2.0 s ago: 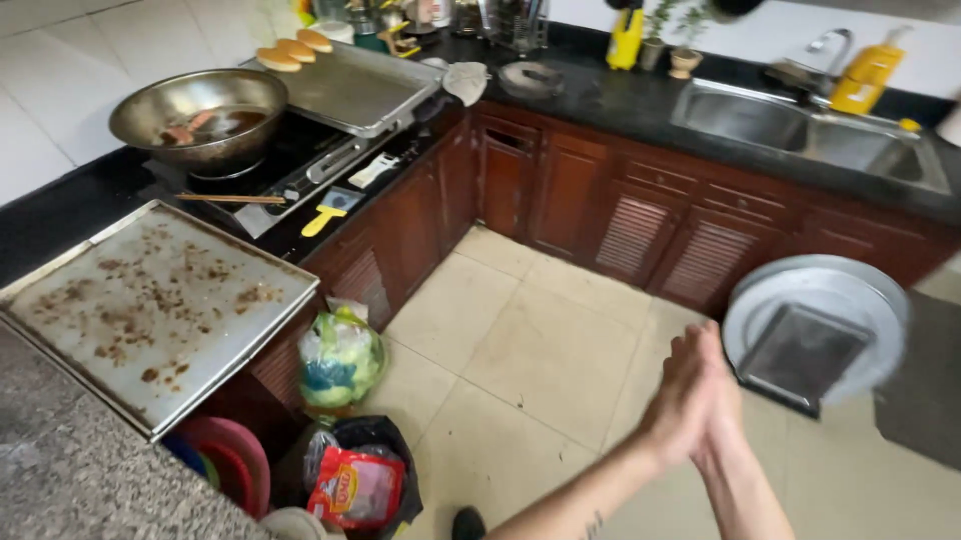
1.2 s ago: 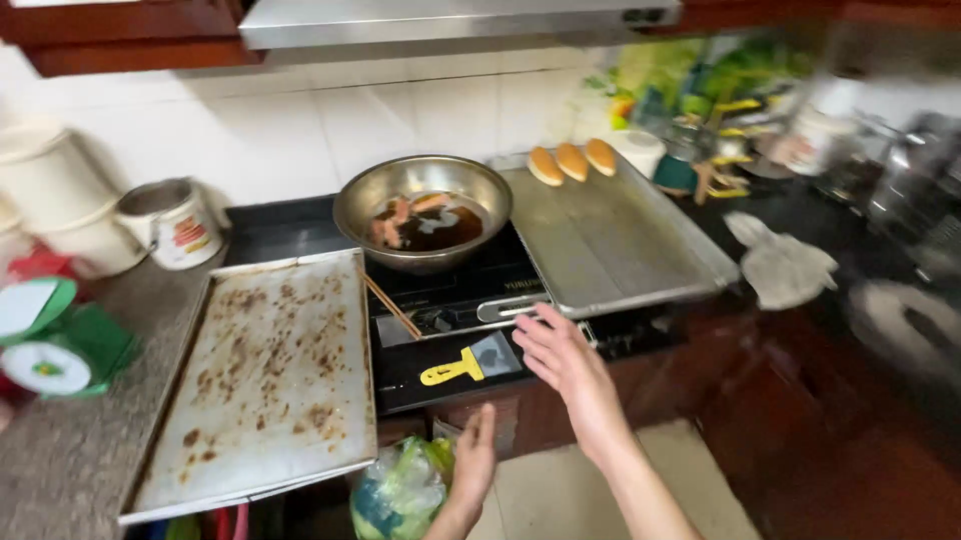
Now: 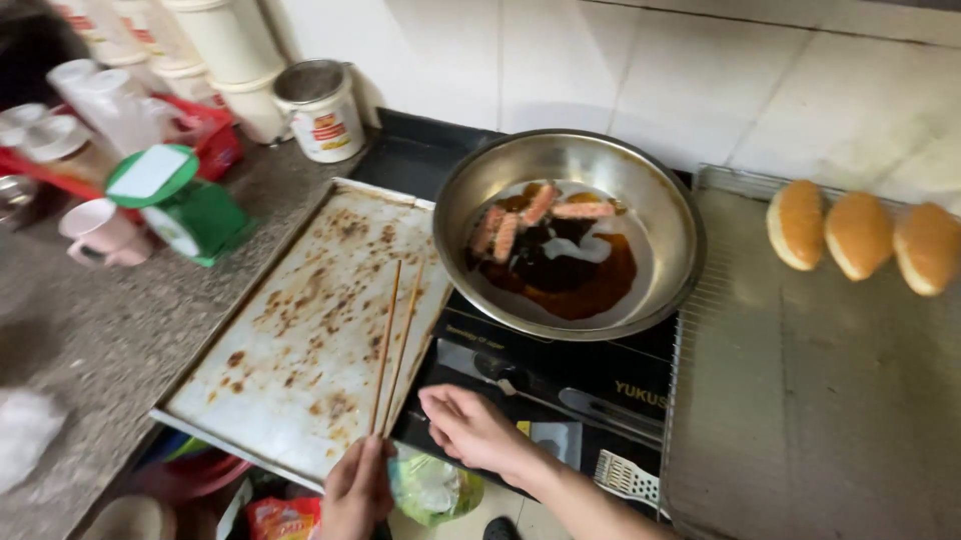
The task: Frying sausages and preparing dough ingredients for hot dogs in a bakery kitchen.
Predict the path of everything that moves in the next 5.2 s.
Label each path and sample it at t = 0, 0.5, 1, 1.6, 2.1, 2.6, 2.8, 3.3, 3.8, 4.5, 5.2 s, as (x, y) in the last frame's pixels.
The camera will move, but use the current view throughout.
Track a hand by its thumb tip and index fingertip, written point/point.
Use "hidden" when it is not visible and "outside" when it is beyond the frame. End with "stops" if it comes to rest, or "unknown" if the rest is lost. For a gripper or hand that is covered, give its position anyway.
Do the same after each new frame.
pair of wooden chopsticks: (395, 351) (397, 407) (423, 407) (434, 269) (491, 219) (497, 223) (476, 216) (554, 208) (588, 195) (528, 226) (513, 202)
scored pink sausage: (486, 229) (486, 229) (486, 229) (486, 229) (486, 229) (517, 226) (524, 231) hidden hidden (503, 238) (488, 234)
scored pink sausage: (506, 237) (506, 237) (506, 237) (506, 237) (506, 237) (506, 237) (506, 237) (506, 237) (525, 262) (542, 268) (542, 268)
scored pink sausage: (538, 204) (538, 204) (538, 204) (538, 204) (538, 204) (538, 204) (538, 204) (549, 207) (552, 208) stops
left hand: (368, 443)/(392, 453) (367, 532)/(401, 509) (404, 442)/(421, 423) (424, 269)/(435, 270) (513, 209)/(487, 238) (524, 212)/(502, 237) (502, 205)/(487, 222) (582, 200)/(571, 220) (625, 191)/(596, 216) (572, 201)/(558, 239) (515, 248)/(521, 219)
right hand: (426, 404)/(414, 407) (388, 420)/(376, 447) (438, 371)/(421, 400) (652, 302)/(614, 309) (778, 296)/(744, 299) (797, 300)/(766, 303) (797, 302)/(767, 302) (811, 308)/(780, 310) (850, 325)/(815, 324) (820, 320)/(790, 322) (803, 343)/(767, 335)

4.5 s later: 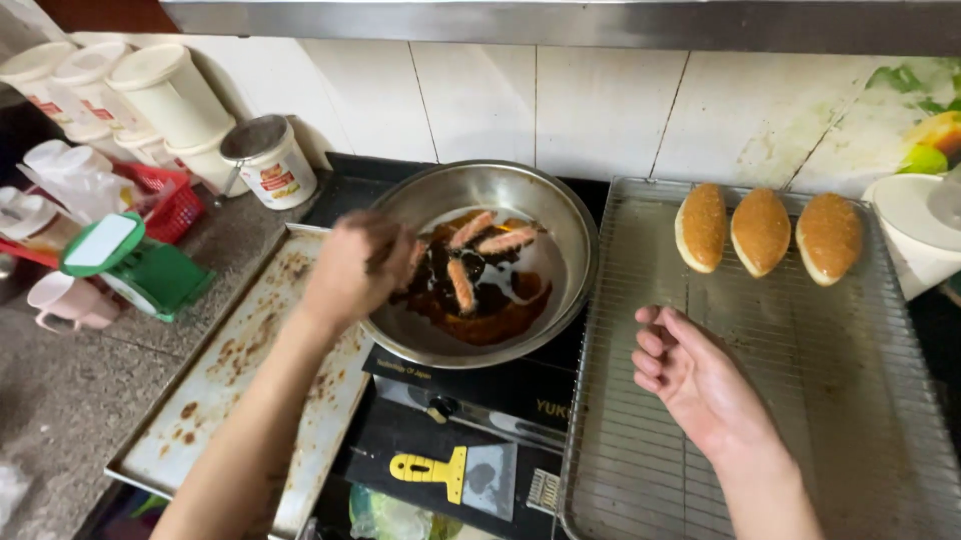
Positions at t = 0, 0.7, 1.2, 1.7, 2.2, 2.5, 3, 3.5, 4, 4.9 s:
pair of wooden chopsticks: (380, 256) (341, 240) (595, 455) outside hidden hidden hidden hidden hidden hidden
left hand: (412, 230)/(406, 266) (340, 283)/(347, 255) (601, 538)/(598, 466) outside outside outside outside outside outside outside
right hand: (665, 316)/(642, 320) (647, 340)/(619, 336) (785, 461)/(765, 455) outside outside outside outside outside outside outside

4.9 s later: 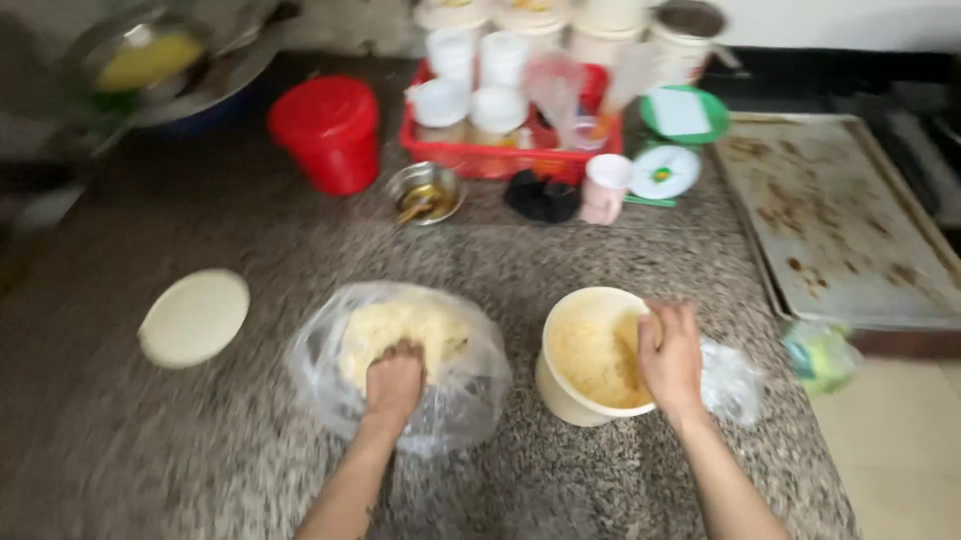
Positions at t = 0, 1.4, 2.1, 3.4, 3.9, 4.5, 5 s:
handful of pale shredded food: (402, 348) (618, 337) (627, 324) (650, 334) (641, 336) (640, 336) (635, 330)
left hand: (416, 365)/(414, 356) (616, 327)/(625, 327) (619, 307)/(623, 307) (610, 308)/(616, 307) (615, 313)/(618, 312) (618, 316)/(624, 317) (623, 324)/(626, 326)
right hand: (644, 320)/(645, 306) (635, 326)/(619, 332) (639, 320)/(627, 324) (651, 332)/(658, 309) (650, 337)/(649, 310) (649, 342)/(642, 317) (634, 333)/(628, 332)

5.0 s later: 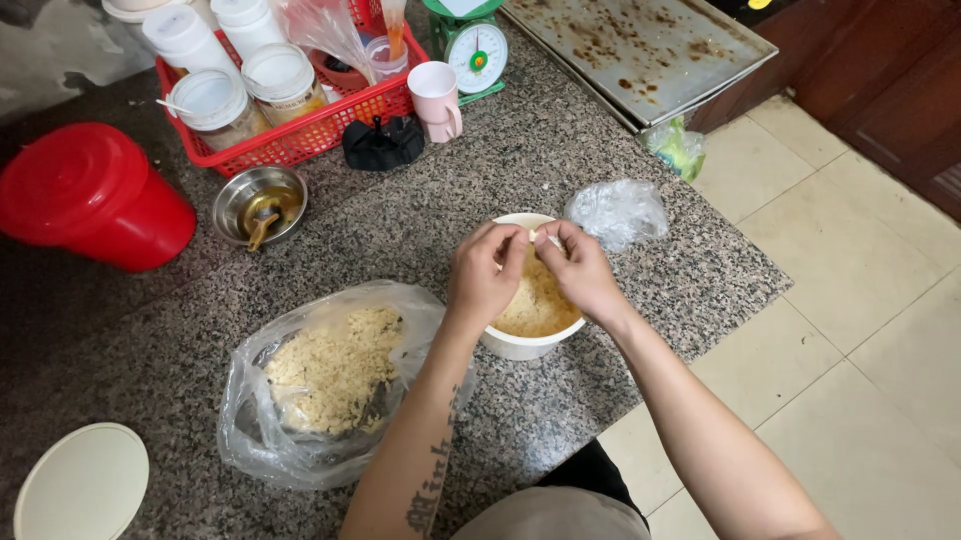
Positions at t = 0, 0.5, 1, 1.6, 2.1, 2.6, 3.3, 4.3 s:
left hand: (521, 237)/(524, 237) (521, 240)/(521, 241) (518, 239)/(522, 240) (523, 245)/(523, 247) (495, 228)/(500, 234) (520, 245)/(518, 245) (512, 234)/(514, 232) (509, 231)/(512, 229)
right hand: (535, 239)/(530, 241) (545, 234)/(539, 234) (542, 234)/(535, 242) (533, 244)/(530, 241) (554, 228)/(544, 228) (538, 238)/(533, 240) (545, 234)/(539, 232) (546, 234)/(540, 236)

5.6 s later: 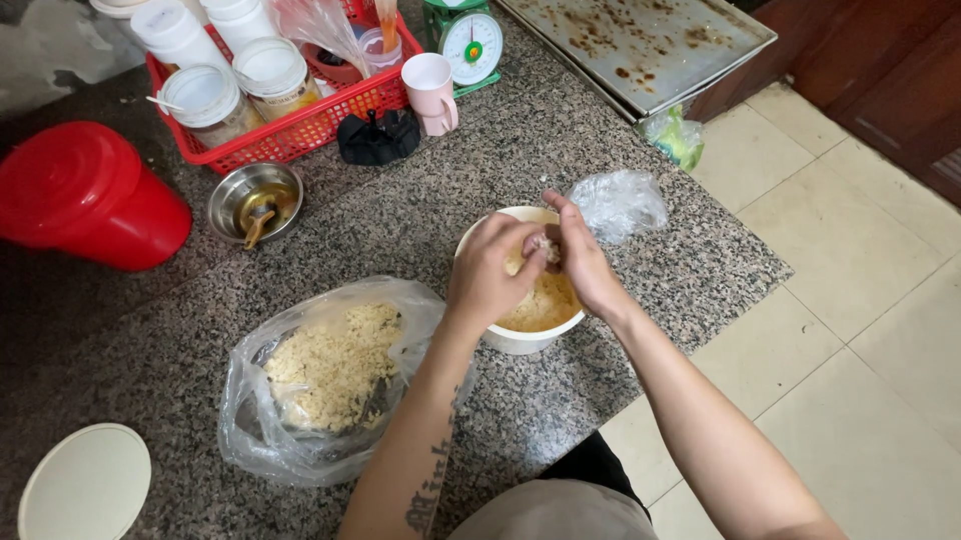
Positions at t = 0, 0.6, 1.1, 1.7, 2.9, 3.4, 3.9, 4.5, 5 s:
handful of pale shredded food: (541, 245) (535, 229) (529, 229) (536, 230) (536, 231) (551, 221) (538, 239) (543, 241) (552, 222)
left hand: (538, 252)/(539, 233) (512, 229)/(517, 228) (522, 234)/(518, 223) (526, 235)/(521, 230) (519, 241)/(517, 231) (491, 222)/(497, 222) (515, 230)/(518, 233) (524, 239)/(522, 240) (489, 224)/(494, 224)
right hand: (566, 205)/(535, 191) (545, 230)/(528, 228) (538, 230)/(529, 240) (544, 228)/(533, 240) (541, 229)/(535, 233) (557, 216)/(549, 222) (526, 243)/(523, 240) (530, 236)/(531, 237) (557, 224)/(549, 221)

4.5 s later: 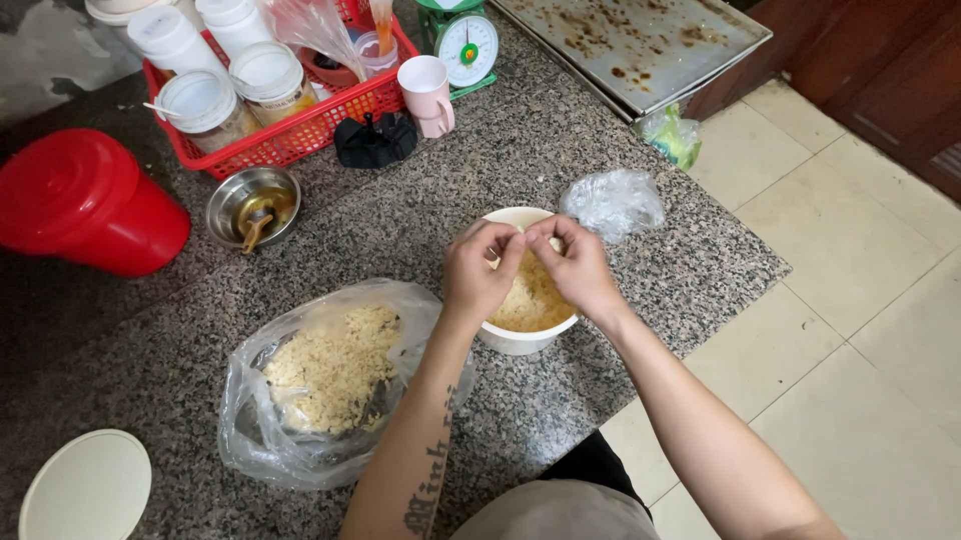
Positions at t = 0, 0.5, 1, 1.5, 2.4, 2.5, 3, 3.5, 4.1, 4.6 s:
handful of pale shredded food: (538, 240) (546, 221) (532, 226) (539, 234) (529, 234) (533, 231) (535, 226) (531, 228) (536, 224) (527, 234)
left hand: (519, 239)/(516, 239) (483, 224)/(488, 225) (500, 228)/(501, 228) (526, 250)/(525, 225) (508, 230)/(508, 230) (504, 228)/(507, 227) (498, 228)/(498, 226) (502, 229)/(504, 235) (500, 231)/(497, 227) (513, 234)/(512, 234)
right hand: (525, 235)/(525, 236) (552, 223)/(543, 220) (539, 227)/(533, 229) (545, 245)/(536, 201) (546, 234)/(525, 227) (547, 231)/(526, 224) (540, 228)/(532, 228) (533, 229)/(530, 233) (546, 220)/(538, 227) (535, 230)/(529, 234)

